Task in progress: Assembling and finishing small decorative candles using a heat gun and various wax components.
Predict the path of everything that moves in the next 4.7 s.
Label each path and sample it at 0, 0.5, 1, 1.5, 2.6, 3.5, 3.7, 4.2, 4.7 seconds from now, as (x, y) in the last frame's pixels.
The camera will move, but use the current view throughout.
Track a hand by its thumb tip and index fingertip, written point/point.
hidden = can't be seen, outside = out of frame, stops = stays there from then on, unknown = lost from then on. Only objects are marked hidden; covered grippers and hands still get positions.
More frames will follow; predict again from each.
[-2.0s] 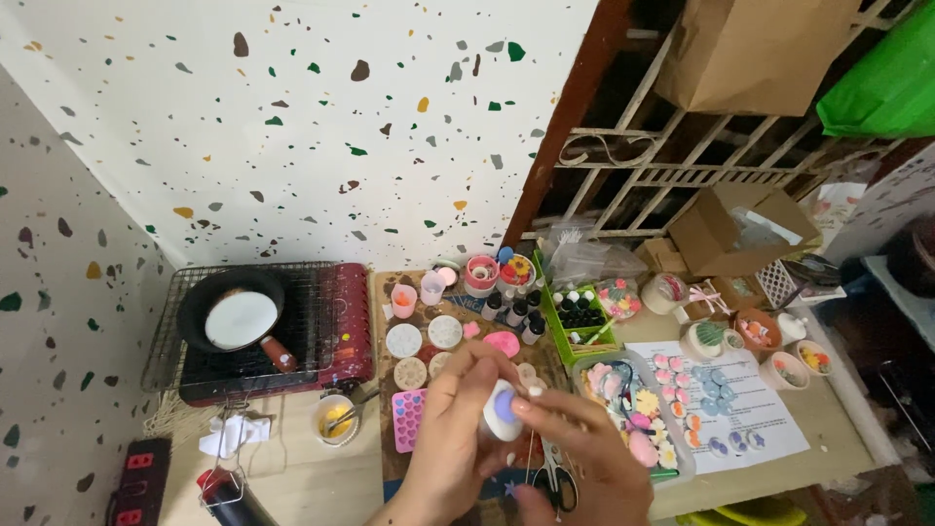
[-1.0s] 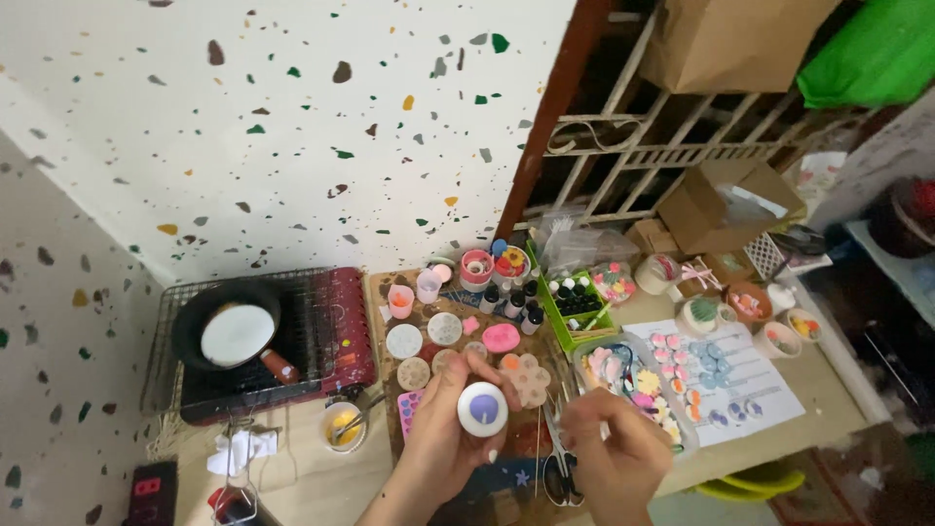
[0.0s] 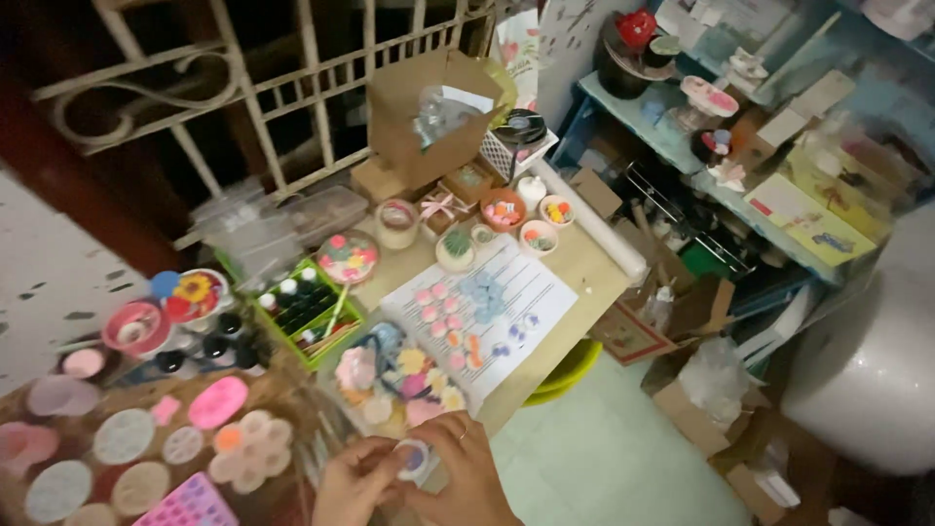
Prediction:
white tealight with purple flower topper: (413, 459) (514, 391) (582, 345) hidden hidden hidden hidden hidden hidden
left hand: (392, 451)/(403, 448) (391, 418)/(406, 425) (400, 427)/(423, 426) (429, 441)/(446, 416) outside outside outside outside unknown
right hand: (411, 464)/(422, 428) (550, 354)/(567, 343) (561, 344)/(580, 337) (491, 483)/(479, 476) outside outside outside outside outside

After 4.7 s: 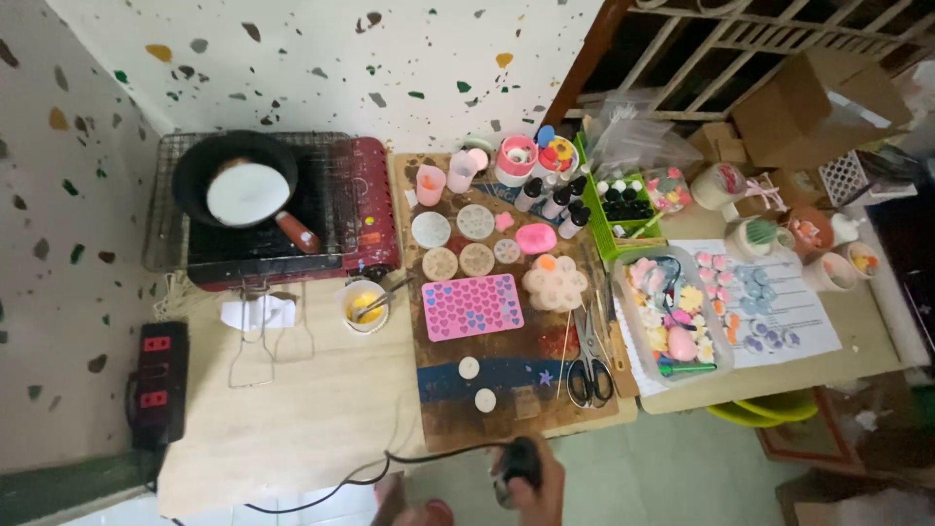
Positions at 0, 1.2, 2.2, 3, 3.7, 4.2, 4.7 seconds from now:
black heat gun with red nozzle: (517, 470) (552, 428) (540, 416) (530, 410) (528, 405) stops
right hand: (505, 486)/(512, 449) (580, 449)/(570, 415) (558, 425)/(577, 399) (545, 420)/(561, 392) (538, 413)/(558, 385) (534, 414)/(555, 388) (530, 410)/(555, 384)

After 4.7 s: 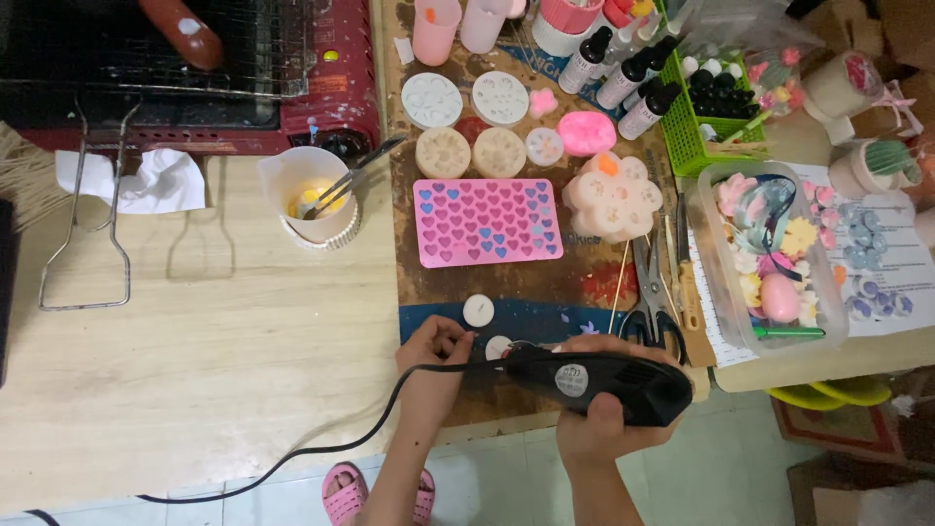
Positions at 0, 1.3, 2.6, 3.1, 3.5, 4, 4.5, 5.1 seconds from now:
left hand: (470, 335)/(460, 338) (470, 335)/(461, 338) (484, 366)/(495, 341) (482, 366)/(497, 340) (480, 367)/(498, 341) (481, 365)/(499, 343) (470, 370)/(479, 324) (463, 365)/(474, 332)

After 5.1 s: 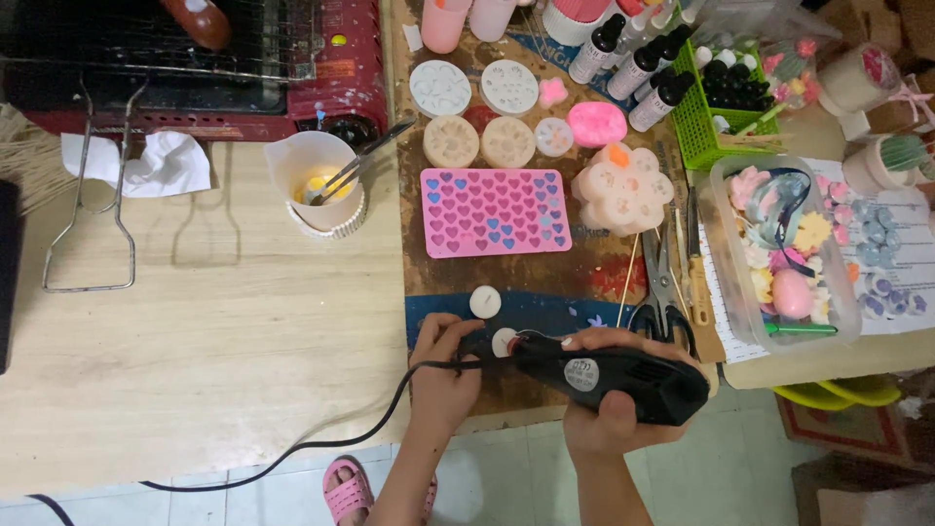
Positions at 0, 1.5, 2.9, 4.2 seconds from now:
black heat gun with red nozzle: (606, 377) (249, 408) (286, 344) (286, 344)
plain white tealight candle: (505, 343) (505, 343) (512, 348) (646, 446)
small purple wax flower: (596, 321) (596, 321) (601, 456) (641, 418)
left hand: (466, 359)/(478, 325) (251, 452)/(254, 424) (521, 369)/(484, 327) (608, 482)/(629, 438)
right hand: (623, 389)/(661, 340) (578, 361)/(591, 341) (603, 470)/(607, 436) (643, 438)/(641, 407)

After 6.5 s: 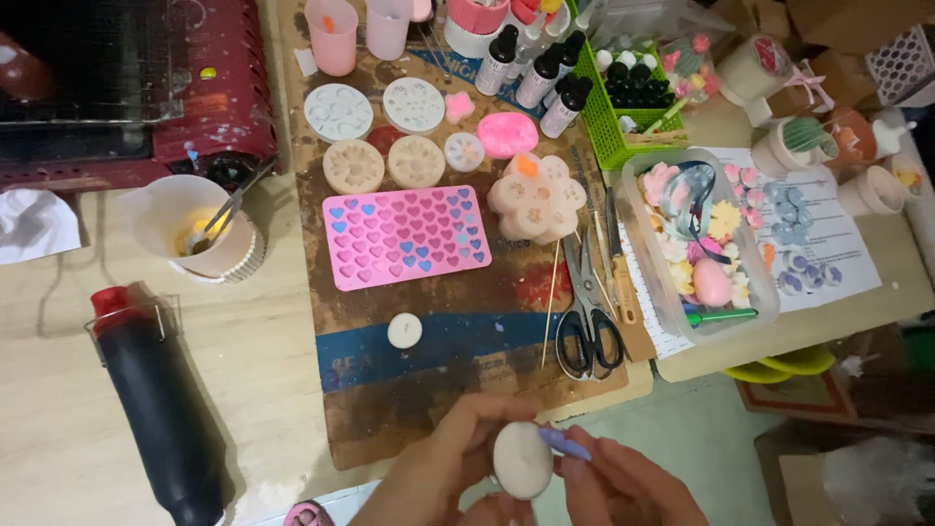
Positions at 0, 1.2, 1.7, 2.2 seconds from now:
plain white tealight candle: (522, 459) (528, 488) stops
small purple wax flower: (564, 443) (552, 447) (551, 454) (551, 462)
left hand: (502, 491)/(524, 414) (526, 501)/(526, 471) (528, 500)/(527, 470) (538, 492)/(522, 462)

